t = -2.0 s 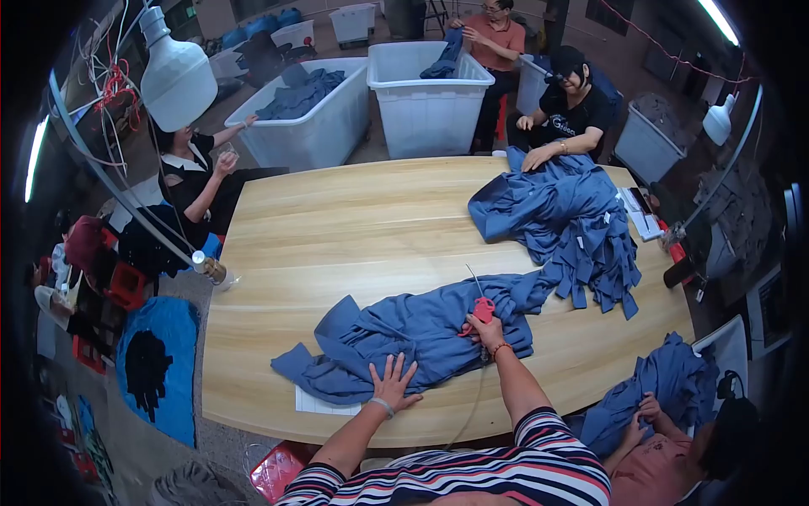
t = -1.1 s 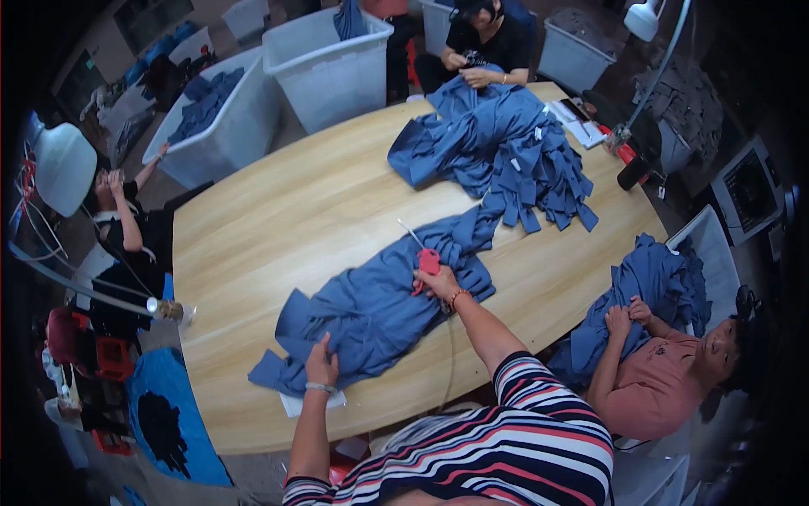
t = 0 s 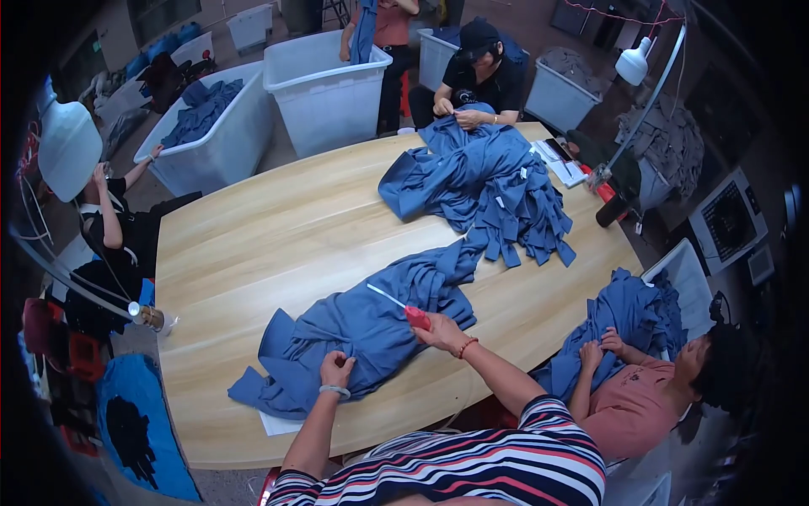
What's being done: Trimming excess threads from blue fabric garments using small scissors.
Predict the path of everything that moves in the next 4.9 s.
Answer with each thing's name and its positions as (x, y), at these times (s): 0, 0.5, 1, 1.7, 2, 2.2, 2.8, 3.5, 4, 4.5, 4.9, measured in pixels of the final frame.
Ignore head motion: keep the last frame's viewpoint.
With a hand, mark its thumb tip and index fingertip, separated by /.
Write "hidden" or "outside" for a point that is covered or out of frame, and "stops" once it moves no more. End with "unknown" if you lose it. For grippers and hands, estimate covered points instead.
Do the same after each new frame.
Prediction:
red air blow gun with metal nozzle: (417, 318) (396, 381) (389, 372) (403, 354) (402, 358) (400, 358) (382, 361) (366, 358) (393, 366) (374, 370) (386, 349)
blue collared shirt: (373, 323) (379, 313) (371, 314) (359, 329) (360, 334) (361, 329) (356, 327) (360, 326) (374, 321) (386, 314) (392, 315)
left hand: (352, 359)/(344, 359) (336, 354)/(332, 356) (333, 356)/(329, 354) (335, 353)/(326, 349) (326, 340)/(324, 344) (329, 342)/(327, 346) (299, 343)/(305, 344) (302, 344)/(305, 348) (325, 340)/(324, 345) (312, 342)/(312, 340) (342, 366)/(334, 349)
right hand: (413, 330)/(417, 325) (407, 393)/(408, 382) (399, 383)/(406, 374) (408, 363)/(411, 355) (407, 365)/(410, 358) (407, 364)/(411, 358) (387, 367)/(391, 359) (373, 368)/(379, 359) (399, 374)/(405, 367) (384, 381)/(391, 376) (391, 363)/(397, 358)

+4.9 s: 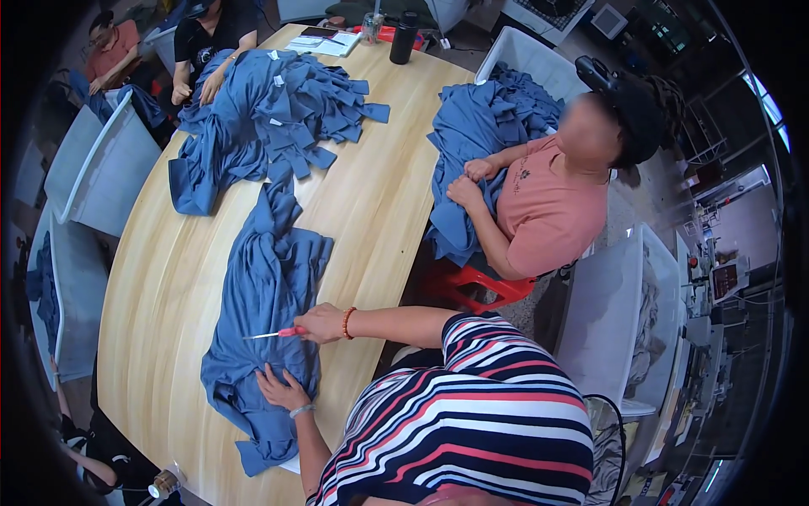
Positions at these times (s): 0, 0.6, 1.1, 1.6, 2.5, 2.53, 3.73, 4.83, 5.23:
red air blow gun with metal nozzle: (291, 331) (302, 306) (301, 305) (295, 303) (306, 292) stops
blue collared shirt: (263, 301) (263, 301) (263, 301) (263, 301) (250, 354) (250, 356) (259, 322) stops
left hand: (284, 371)/(265, 366) (287, 373)/(267, 365) (285, 374)/(265, 366) (282, 374)/(262, 366) (298, 415)/(288, 411) (295, 415)/(285, 411) (255, 410)/(248, 412) (264, 404)/(253, 405) (264, 405)/(253, 406)
right hand: (305, 339)/(306, 329) (308, 321)/(313, 313) (306, 321)/(314, 316) (302, 320)/(311, 316) (309, 307)/(317, 304) (310, 307)/(317, 304) (306, 316)/(318, 316) stops

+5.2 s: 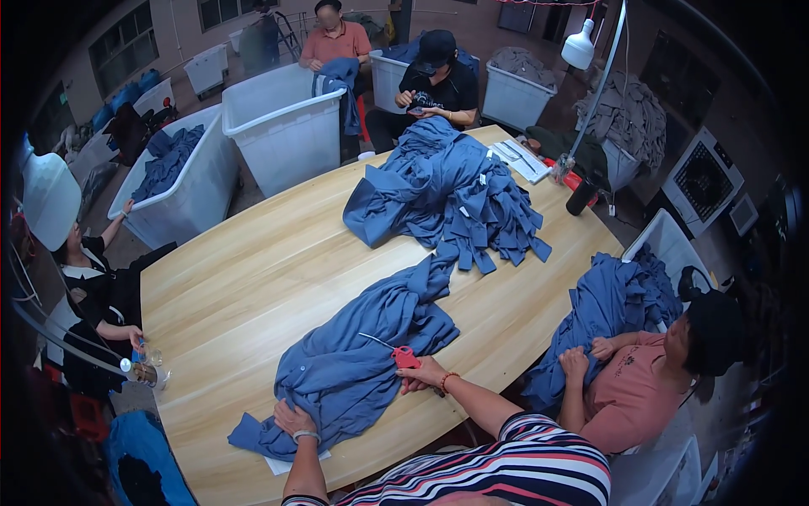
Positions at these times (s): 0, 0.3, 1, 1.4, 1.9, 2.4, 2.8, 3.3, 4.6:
red air blow gun with metal nozzle: (406, 358) (404, 357) (405, 359) (404, 357) (406, 358) (405, 359) (405, 357) (409, 358) (425, 355)
blue collared shirt: (362, 347) (362, 344) (361, 346) (362, 345) (360, 345) (362, 344) (361, 343) (360, 346) (239, 254)
left hand: (294, 407)/(284, 400) (294, 407)/(284, 400) (293, 408)/(283, 400) (291, 407)/(283, 400) (295, 408)/(284, 401) (295, 408)/(284, 401) (294, 408)/(283, 400) (301, 409)/(289, 401) (164, 305)/(164, 305)
right hand: (399, 371)/(408, 379) (398, 371)/(408, 379) (398, 372)/(408, 380) (398, 371)/(408, 379) (399, 372)/(408, 380) (399, 371)/(407, 380) (399, 371)/(407, 380) (402, 371)/(409, 379) (415, 365)/(419, 369)

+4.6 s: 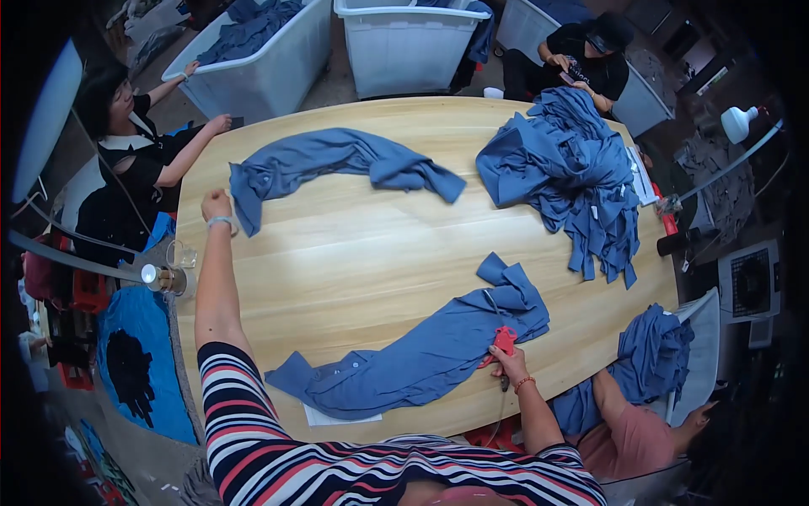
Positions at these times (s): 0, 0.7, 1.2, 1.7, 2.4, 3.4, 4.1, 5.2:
red air blow gun with metal nozzle: (504, 340) (506, 339) (498, 316) (479, 291) (589, 242) (474, 355) (456, 363) (442, 361)
blue collared shirt: (417, 361) (417, 361) (423, 355) (433, 330) (444, 297) (424, 302) (424, 302) (430, 290)
left hand: (219, 191)/(218, 190) (370, 382)/(371, 368) (335, 387)/(326, 367) (334, 382)/(329, 376) (305, 358)/(307, 350) (385, 365)/(381, 352) (406, 367)/(394, 345) (346, 320)/(334, 312)
right hand: (491, 347)/(492, 351) (494, 345)/(494, 350) (487, 331)/(514, 301) (477, 311)/(506, 271) (562, 260)/(565, 256) (482, 362)/(479, 352) (467, 368)/(465, 360) (451, 369)/(451, 360)

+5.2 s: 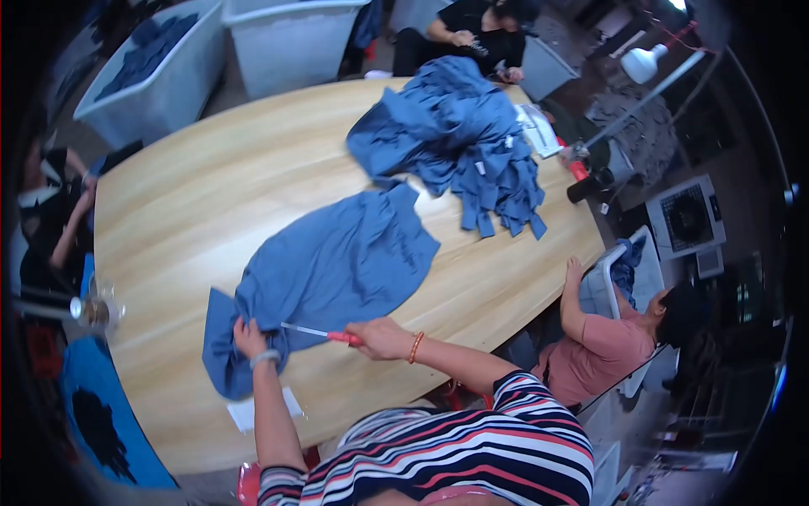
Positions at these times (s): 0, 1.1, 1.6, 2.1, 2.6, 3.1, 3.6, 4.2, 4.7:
red air blow gun with metal nozzle: (344, 338) (324, 350) (360, 349) (422, 344) (472, 337) (452, 334) (488, 288) (502, 236) (443, 182)
blue collared shirt: (329, 272) (315, 275) (323, 255) (427, 274) (563, 286) stops
bunch of blue shirts: (432, 133) (432, 133) (432, 133) (432, 133) (432, 133) (432, 133) (432, 133) (431, 173) (396, 241)
left hand: (252, 317)/(241, 312) (256, 326)/(252, 323) (248, 316)/(233, 302) (428, 374)/(441, 360) unknown
right hand: (356, 344)/(353, 335) (338, 357)/(335, 344) (372, 360)/(373, 352) (424, 316)/(430, 295) (467, 348)/(471, 345) (445, 344)/(447, 339) (481, 293)/(480, 281) (496, 242)/(496, 227) (442, 193)/(444, 172)

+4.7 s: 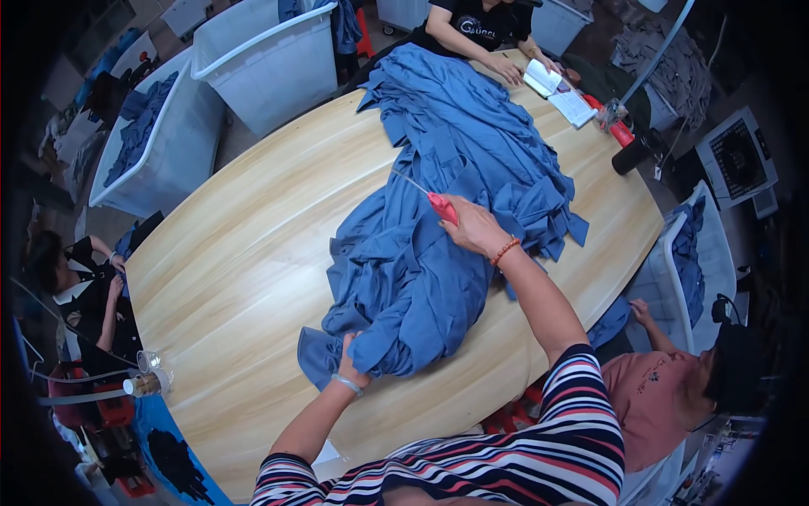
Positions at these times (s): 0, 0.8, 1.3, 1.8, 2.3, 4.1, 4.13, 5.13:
red air blow gun with metal nozzle: (442, 207) (443, 202) (450, 172) (424, 236) (444, 311) (370, 353) (371, 354) (362, 315)
bunch of blue shirts: (411, 278) (423, 291) (424, 283) (406, 310) (390, 340) (335, 391) stops
left hand: (375, 352)/(378, 337) (427, 254)/(393, 208) (380, 263)/(381, 245) (311, 367)/(310, 356) (308, 385)/(306, 373) (251, 413)/(220, 393) (254, 416)/(221, 397) (212, 400)/(203, 379)
right hand: (444, 223)/(443, 195) (441, 218)/(439, 200) (458, 185)/(459, 181) (439, 244)/(435, 229) (457, 320)/(448, 301) (384, 366)/(378, 345) (384, 365)/(379, 345) (381, 338)/(381, 323)

